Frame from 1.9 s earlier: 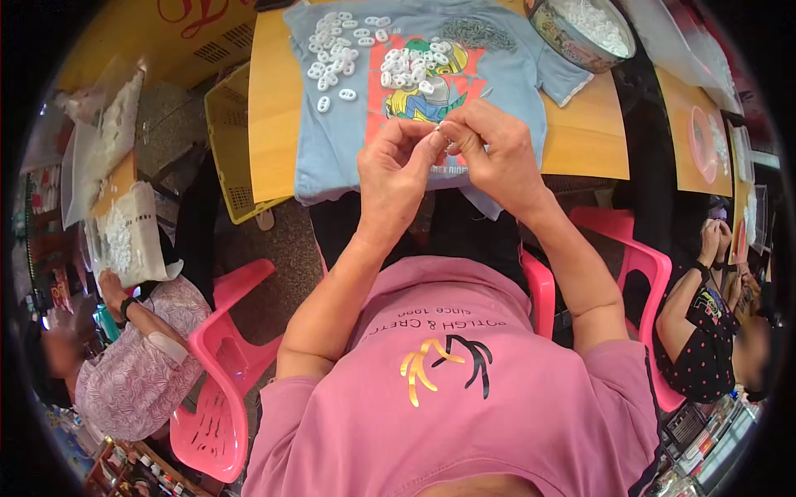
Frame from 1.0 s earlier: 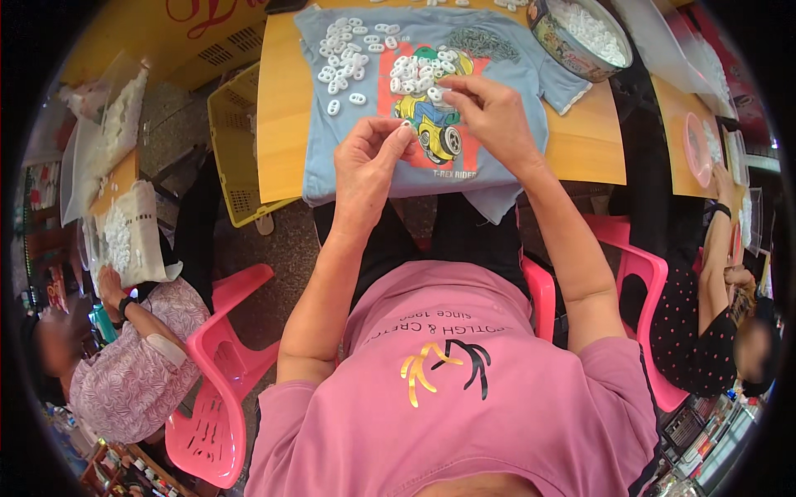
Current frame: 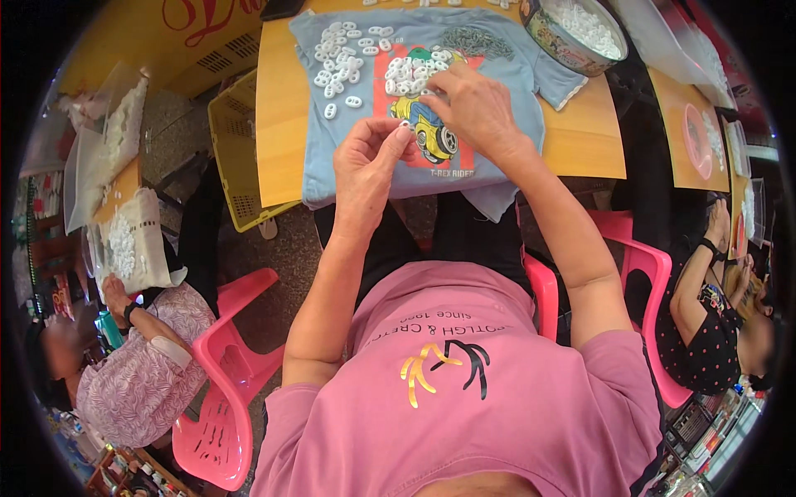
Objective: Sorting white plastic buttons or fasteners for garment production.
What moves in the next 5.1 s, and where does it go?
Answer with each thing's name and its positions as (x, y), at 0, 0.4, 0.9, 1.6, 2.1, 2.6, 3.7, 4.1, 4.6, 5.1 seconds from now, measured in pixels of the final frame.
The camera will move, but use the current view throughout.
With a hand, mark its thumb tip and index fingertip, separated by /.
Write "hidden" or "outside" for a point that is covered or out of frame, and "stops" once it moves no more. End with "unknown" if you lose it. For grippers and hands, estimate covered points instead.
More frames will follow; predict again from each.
white plastic fastener base: (405, 124) (416, 117) (437, 113) (437, 114) (437, 113) (437, 117) (359, 145) hidden hidden hidden
white oval two-hole fastener cap: (428, 93) (447, 94) (457, 97) (457, 101) (446, 107) (441, 112) (358, 142) hidden hidden hidden
white plastic fastener base: hidden hidden hidden hidden (461, 87) (461, 87) (461, 87) (457, 86) (458, 82) (454, 144)
left hand: (406, 128)/(405, 124) (416, 122)/(415, 117) (437, 119)/(435, 112) (439, 118)/(435, 116) (438, 116)/(435, 115) (437, 119)/(435, 119) (362, 141)/(378, 126) (224, 135)/(230, 130) (285, 105)/(279, 88) (444, 149)/(446, 134)
right hand: (429, 94)/(439, 86) (457, 89)/(442, 86) (470, 104)/(454, 92) (467, 110)/(456, 93) (459, 115)/(449, 97) (453, 121)/(446, 107) (425, 136)/(422, 89) (466, 86)/(470, 81) (464, 87)/(465, 76) (469, 127)/(451, 125)

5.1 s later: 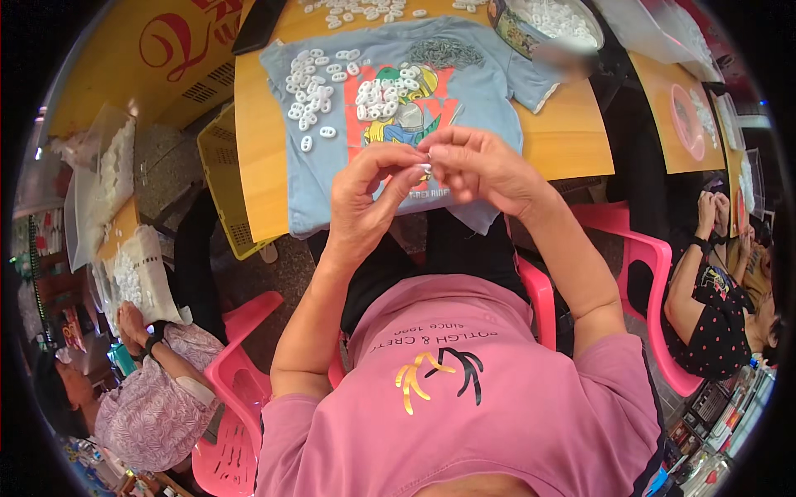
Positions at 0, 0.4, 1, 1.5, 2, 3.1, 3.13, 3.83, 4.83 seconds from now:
white plastic fastener base: (425, 168) (409, 158) (398, 153) (390, 162) (392, 164) (407, 149) (407, 148) (397, 136) (419, 157)
left hand: (418, 172)/(417, 158) (404, 163)/(404, 153) (400, 158)/(398, 146) (392, 164)/(388, 159) (393, 166)/(388, 160) (409, 152)/(407, 148) (408, 151)/(406, 148) (400, 140)/(400, 138) (416, 163)/(416, 162)
right hand: (441, 147)/(424, 146) (461, 75)/(461, 68) (461, 73)/(460, 68) (462, 72)/(464, 66) (470, 74)/(472, 68) (424, 134)/(417, 135) (425, 134)/(417, 135) (416, 131)/(408, 127) (440, 157)/(441, 146)

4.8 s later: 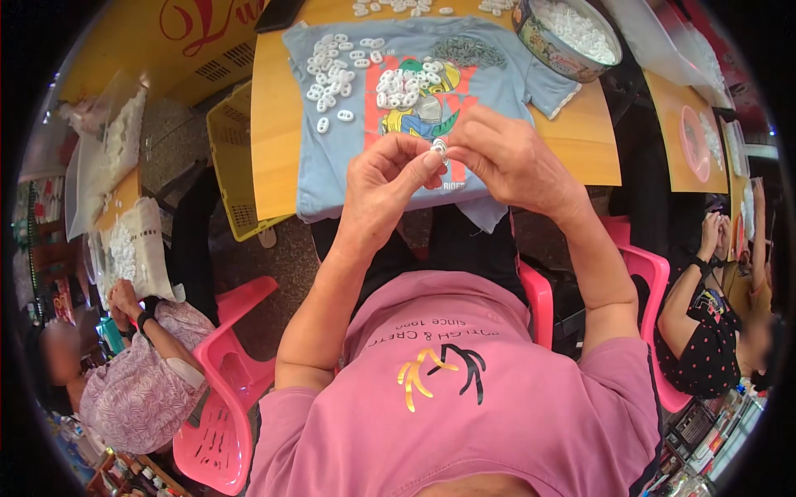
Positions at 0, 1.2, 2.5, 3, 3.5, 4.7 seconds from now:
white plastic fastener base: (439, 148) (409, 145) (417, 130) (417, 130) (420, 132) (380, 174)
white oval two-hole fastener cap: (432, 66) (431, 64) (436, 119) (435, 121) (424, 127) (381, 171)
left hand: (434, 154)/(433, 153) (407, 147)/(407, 147) (415, 135)/(416, 130) (416, 135)/(417, 133) (417, 137)/(417, 137) (378, 181)/(411, 164)
right hand: (458, 150)/(460, 140) (440, 75)/(438, 63) (449, 124)/(433, 104) (448, 126)/(431, 107) (439, 132)/(425, 112) (396, 175)/(393, 102)

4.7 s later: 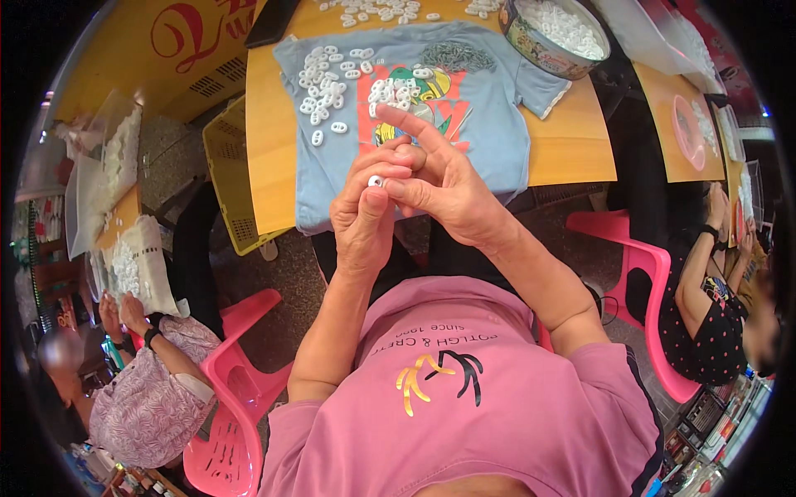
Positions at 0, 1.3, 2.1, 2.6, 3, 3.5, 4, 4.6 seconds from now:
white oval two-hole fastener cap: hidden (423, 74) (433, 95) (437, 103) (440, 110) stops
white plastic fastener base: hidden hidden hidden hidden (425, 80) (432, 112) (424, 129) (430, 138)
left hand: (373, 192)/(405, 173) (256, 159)/(233, 142) (395, 151)/(395, 133) (400, 149)/(401, 133) (399, 145)/(399, 129) (424, 128)/(424, 108) (421, 135)/(421, 129) (426, 142)/(424, 136)
right hand: (391, 185)/(384, 112) (434, 79)/(437, 74) (443, 97)/(445, 89) (420, 93)/(423, 87) (433, 77)/(435, 82) (442, 105)/(433, 118) (439, 132)/(437, 129) (453, 72)/(454, 65)

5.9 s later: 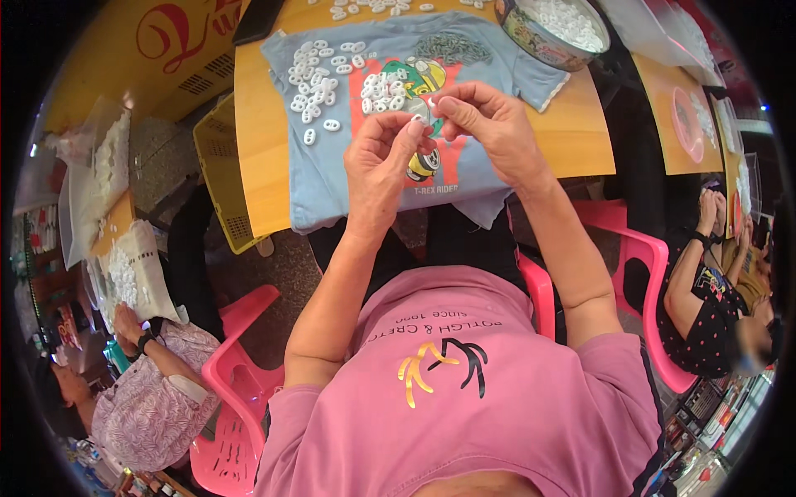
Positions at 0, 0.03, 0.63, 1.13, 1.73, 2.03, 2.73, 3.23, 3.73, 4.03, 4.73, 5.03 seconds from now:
white oval two-hole fastener cap: (436, 103) (436, 103) (436, 103) (436, 103) (436, 103) (436, 103) (436, 103) (436, 103) (436, 103) (436, 103) (425, 117) (428, 123)
white plastic fastener base: (418, 119) (420, 120) (440, 131) (436, 130) (428, 138) (437, 153) (439, 152) (433, 148) (421, 148) (405, 138) stops
small metal spring clip: (430, 103) (432, 104) (445, 126) (439, 126) (433, 136) hidden hidden hidden hidden hidden hidden hidden
left hand: (417, 125)/(417, 121) (418, 125)/(418, 121) (435, 137)/(434, 131) (433, 136)/(433, 132) (424, 141)/(423, 138) (435, 156)/(433, 152) (436, 157)/(437, 153) (434, 151)/(435, 150) (423, 153)/(422, 153) (403, 142)/(404, 141) stops
right hand: (446, 104)/(435, 98) (445, 107)/(433, 101) (461, 116)/(445, 118) (454, 118)/(443, 117) (443, 140)/(441, 131) (455, 151)/(456, 137) (450, 158)/(452, 155) (444, 156)/(446, 149) (433, 152)/(438, 149) (451, 96)/(453, 87) (437, 115)/(429, 126) (439, 121)/(432, 134)

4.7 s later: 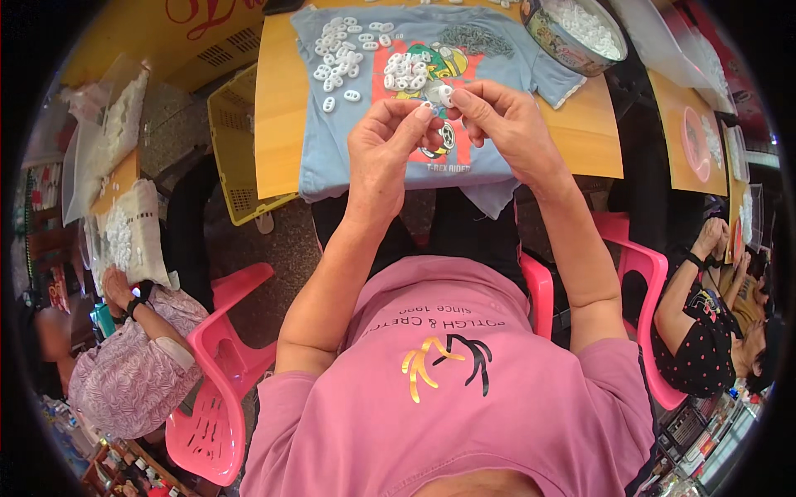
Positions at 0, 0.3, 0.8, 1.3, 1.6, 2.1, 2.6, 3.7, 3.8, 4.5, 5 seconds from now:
white oval two-hole fastener cap: (446, 96) (449, 101) (451, 105) (447, 103) (441, 106) (435, 113) (417, 149) hidden hidden hidden hidden
white plastic fastener base: (428, 106) (426, 109) (430, 111) (430, 111) (431, 110) (429, 118) (415, 158) hidden hidden hidden hidden
white plastic fastener base: hidden hidden hidden hidden hidden hidden hidden (425, 58) (424, 58) (429, 104) (442, 115)
left hand: (424, 108)/(424, 107) (424, 112)/(424, 112) (429, 114)/(428, 113) (429, 114)/(430, 113) (431, 114)/(433, 114) (425, 127)/(426, 120) (395, 153)/(440, 125) (233, 122)/(221, 116) (234, 122)/(220, 117) (421, 121)/(425, 99) (440, 124)/(436, 113)
right hand: (458, 93)/(449, 105) (460, 98)/(452, 112) (468, 98)/(451, 112) (460, 108)/(457, 105) (451, 110)/(450, 108) (446, 109)/(436, 123) (432, 140)/(418, 153) (440, 60)/(440, 51) (437, 60)/(437, 50) (440, 102)/(436, 100) (468, 101)/(460, 99)

